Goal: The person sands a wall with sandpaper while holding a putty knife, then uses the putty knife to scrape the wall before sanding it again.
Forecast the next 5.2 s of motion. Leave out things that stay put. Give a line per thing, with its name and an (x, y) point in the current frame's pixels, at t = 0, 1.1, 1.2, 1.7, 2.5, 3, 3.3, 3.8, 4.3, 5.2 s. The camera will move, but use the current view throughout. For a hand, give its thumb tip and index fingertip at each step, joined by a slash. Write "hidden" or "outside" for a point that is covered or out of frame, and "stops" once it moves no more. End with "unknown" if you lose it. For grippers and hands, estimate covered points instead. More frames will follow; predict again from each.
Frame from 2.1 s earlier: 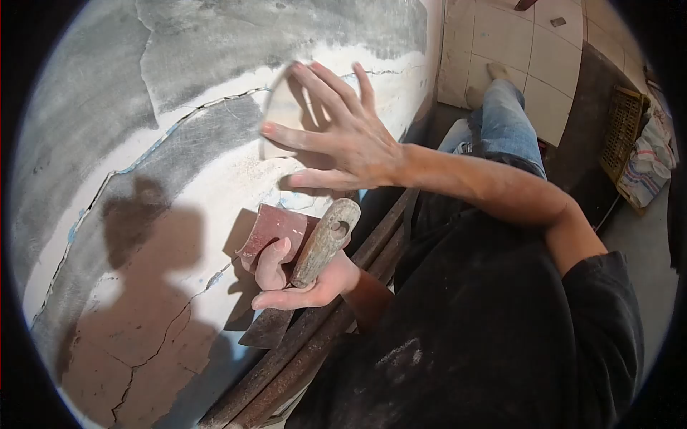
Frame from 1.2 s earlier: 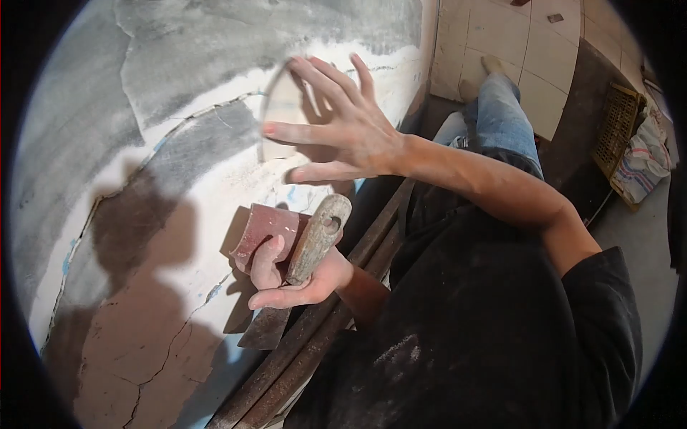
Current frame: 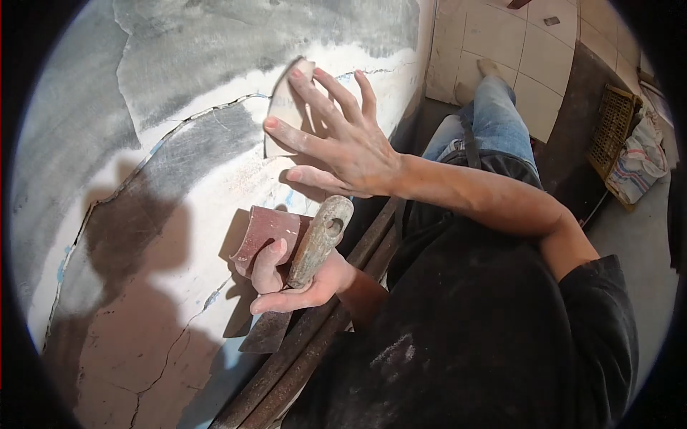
sandpaper sheet with pale backing: (290, 113) (272, 91) (280, 99) (288, 101) (276, 90) (299, 89) (286, 94) (296, 102) (241, 119) (289, 115)
curled reddish-brown sandpaper: (270, 237) (271, 237) (269, 236) (273, 232) (277, 227) (279, 227) (281, 227) (280, 224) (279, 222) (281, 231)
left hand: (260, 311)/(269, 240) (260, 313)/(269, 237) (261, 316)/(266, 240) (262, 311)/(269, 235) (297, 269)/(237, 302) (298, 255)/(252, 303) (300, 255)/(254, 302) (300, 248)/(251, 299) (305, 268)/(243, 295) (304, 251)/(246, 295)
right hand: (291, 179)/(265, 130) (273, 159)/(250, 104) (283, 165)/(258, 111) (286, 168)/(260, 119) (286, 159)/(259, 114) (297, 150)/(270, 109) (293, 154)/(264, 119) (302, 170)/(270, 134) (257, 190)/(219, 158) (286, 179)/(256, 143)

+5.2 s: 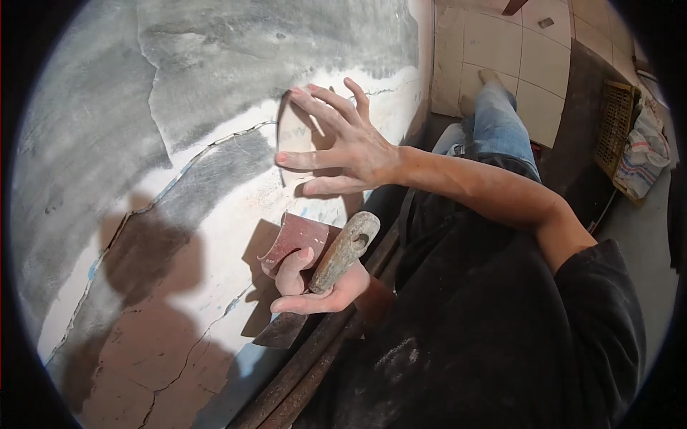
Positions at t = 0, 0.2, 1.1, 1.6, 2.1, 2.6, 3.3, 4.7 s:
wooden-handled putty knife: (323, 279) (327, 282) (315, 291) (374, 225) (438, 233) (474, 238) (441, 226) (488, 223)
sandpaper sheet with pale backing: (301, 139) (269, 144) (291, 139) (330, 140) hidden hidden hidden (598, 118)
curled reddish-brown sandpaper: (296, 240) (298, 244) (289, 240) (387, 205) hidden hidden hidden hidden
left hand: (317, 258)/(266, 296) (322, 262)/(274, 313) (287, 286)/(308, 218) (389, 215)/(398, 204) (509, 252)/(496, 265) (494, 239)/(496, 229) (453, 224)/(463, 227) (503, 223)/(504, 221)
right hand: (300, 196)/(272, 165) (285, 202)/(254, 172) (309, 138)/(280, 135) (326, 144)/(312, 136) (628, 158)/(622, 152) (630, 209)/(620, 190) (598, 156)/(594, 167) (592, 117)/(598, 122)

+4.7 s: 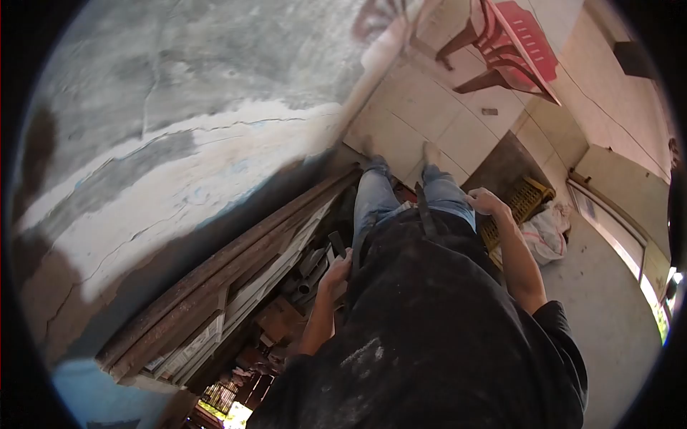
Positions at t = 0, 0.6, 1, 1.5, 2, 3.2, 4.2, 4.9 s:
wooden-handled putty knife: (339, 247) (299, 220) (198, 244) (173, 278) (179, 267) (180, 257) (181, 238) (182, 238)
sandpaper sheet with pale backing: (472, 201) (464, 169) (339, 154) (229, 140) (207, 152) (201, 135) (226, 141) (206, 142)
curled reddish-brown sandpaper: hidden hidden (198, 212) (153, 255) (160, 245) (158, 238) (156, 227) (157, 226)
left hand: (351, 250)/(355, 250) (300, 207)/(307, 218) (190, 227)/(205, 211) (155, 283)/(158, 250) (163, 269)/(166, 235) (166, 268)/(169, 231) (168, 265)/(164, 227) (169, 265)/(164, 227)
right hand: (465, 198)/(471, 203) (449, 157)/(464, 151) (324, 133)/(329, 131) (222, 153)/(236, 134) (218, 165)/(198, 159) (212, 147)/(186, 138) (224, 155)/(210, 143) (204, 162)/(194, 140)

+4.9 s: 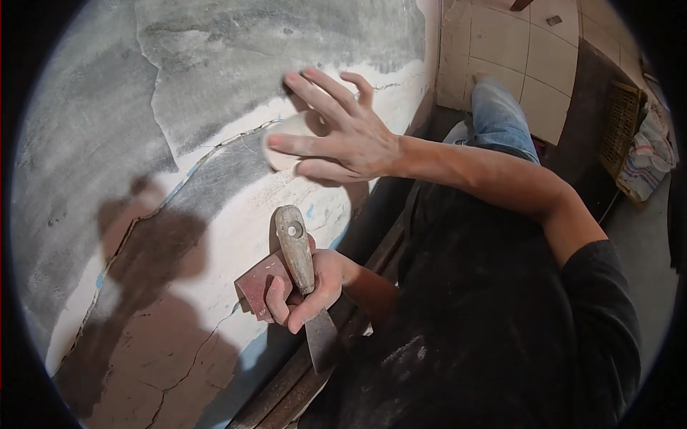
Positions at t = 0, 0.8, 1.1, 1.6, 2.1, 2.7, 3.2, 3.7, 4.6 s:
wooden-handled putty knife: (306, 287) (305, 289) (306, 290) (320, 281) (437, 123) (474, 94) (476, 96) (489, 90) (493, 75)
sandpaper sheet with pale backing: (292, 143) (436, 72) (446, 68) (446, 68) (446, 68) (446, 68) (457, 67) (520, 51) (495, 26)
curled reddish-brown sandpaper: (262, 283) (261, 285) (263, 286) (275, 271) (444, 112) (480, 91) (482, 94) (499, 87) (511, 53)
left hand: (298, 332)/(274, 281) (300, 336)/(273, 284) (299, 332)/(273, 279) (300, 315)/(287, 261) (431, 107)/(447, 118) (461, 88)/(475, 89) (464, 89)/(477, 93) (482, 73)/(497, 89) (470, 46)/(493, 60)
right hand: (302, 171)/(272, 146) (298, 162)/(267, 134) (329, 141)/(301, 119) (433, 104)/(428, 96) (495, 93)/(493, 97) (467, 74)/(472, 78) (460, 68)/(462, 71) (533, 54)/(533, 53) (548, 51)/(527, 27)

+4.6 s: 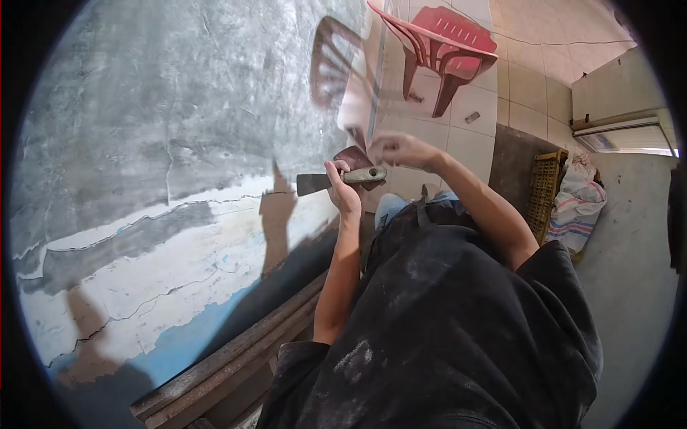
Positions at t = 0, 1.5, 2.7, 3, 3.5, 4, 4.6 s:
wooden-handled putty knife: (340, 179) (359, 192) (321, 230) (258, 271) (193, 354) (195, 347) (190, 339)
sandpaper sheet with pale backing: (363, 143) (378, 165) (343, 197) (341, 186) (232, 203) (247, 217) (233, 226)
curled reddish-brown sandpaper: (354, 162) (360, 167) (316, 212) (257, 250) (174, 348) (178, 355) (171, 344)
left hand: (323, 163)/(343, 169) (350, 172)/(374, 177) (309, 215)/(328, 208) (247, 256)/(258, 248) (177, 363)/(176, 334) (188, 370)/(188, 341) (176, 362)/(185, 338)
right hand: (379, 154)/(368, 140) (377, 149)/(379, 161) (340, 198)/(336, 204) (326, 198)/(329, 188) (237, 223)/(206, 219) (246, 229)/(218, 222) (233, 230)/(210, 223)

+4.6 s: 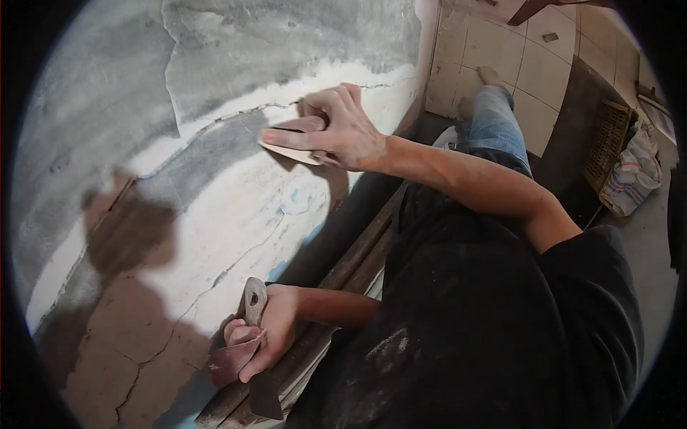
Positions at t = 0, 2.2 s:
sandpaper sheet with pale backing: (294, 139) (310, 139)
right hand: (302, 149)/(266, 148) (317, 150)/(291, 150)

